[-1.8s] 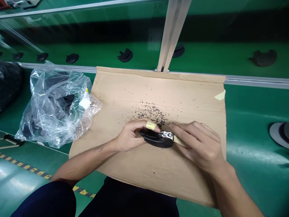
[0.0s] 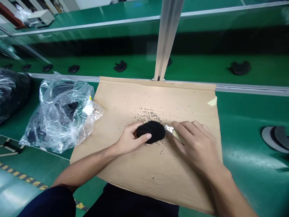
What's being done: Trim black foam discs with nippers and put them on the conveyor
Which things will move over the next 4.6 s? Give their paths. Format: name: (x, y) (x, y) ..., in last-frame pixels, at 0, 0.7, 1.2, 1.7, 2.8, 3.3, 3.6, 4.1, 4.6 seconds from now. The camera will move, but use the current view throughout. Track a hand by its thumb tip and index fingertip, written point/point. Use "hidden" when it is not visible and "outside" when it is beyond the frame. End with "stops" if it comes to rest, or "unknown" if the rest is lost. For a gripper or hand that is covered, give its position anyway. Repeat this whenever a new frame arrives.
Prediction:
cream-handled nippers: (174, 133) (183, 127) (186, 128) (183, 125) (187, 125) stops
curved black foam disc: (152, 131) (109, 54) (90, 68) stops
curved black foam disc: (120, 67) (120, 67) (129, 75) (141, 87) (161, 144) (159, 148) (162, 149) (161, 140) (157, 140)
small round black foam disc: hidden hidden hidden hidden (96, 115) (156, 142) (160, 145) hidden hidden
left hand: (153, 134)/(151, 131) (111, 65)/(111, 60) (117, 66)/(115, 62) (135, 92)/(138, 81) (97, 117)/(94, 116) (157, 142)/(165, 135) (157, 143)/(169, 135) (159, 138)/(159, 127) (159, 144)/(160, 133)
right hand: (172, 130)/(171, 125) (181, 124)/(180, 120) (181, 127)/(182, 119) (176, 126)/(179, 115) (165, 142)/(163, 142) (161, 148)/(162, 147) (161, 144)/(164, 149) (161, 141)/(158, 138) (161, 142)/(153, 140)

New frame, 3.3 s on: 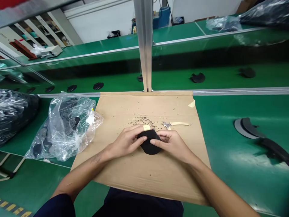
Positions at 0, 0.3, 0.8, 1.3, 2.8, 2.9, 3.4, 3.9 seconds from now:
cream-handled nippers: (173, 125) (173, 125) (173, 125) (173, 125) (160, 137) (159, 139) stops
curved black foam disc: (150, 143) (153, 145) (152, 137) (149, 137) (139, 135) (139, 136) (139, 139) (141, 139)
left hand: (147, 137)/(153, 130) (148, 139)/(156, 130) (148, 134)/(149, 127) (149, 138)/(150, 131) (143, 135)/(144, 130) (143, 136)/(144, 130) (144, 137)/(145, 132) (144, 138)/(146, 132)
right hand: (150, 140)/(152, 143) (150, 137)/(155, 144) (149, 135)/(148, 135) (151, 137)/(143, 134) (156, 137)/(151, 126) (154, 139)/(149, 127) (155, 136)/(150, 128) (154, 138)/(152, 131)

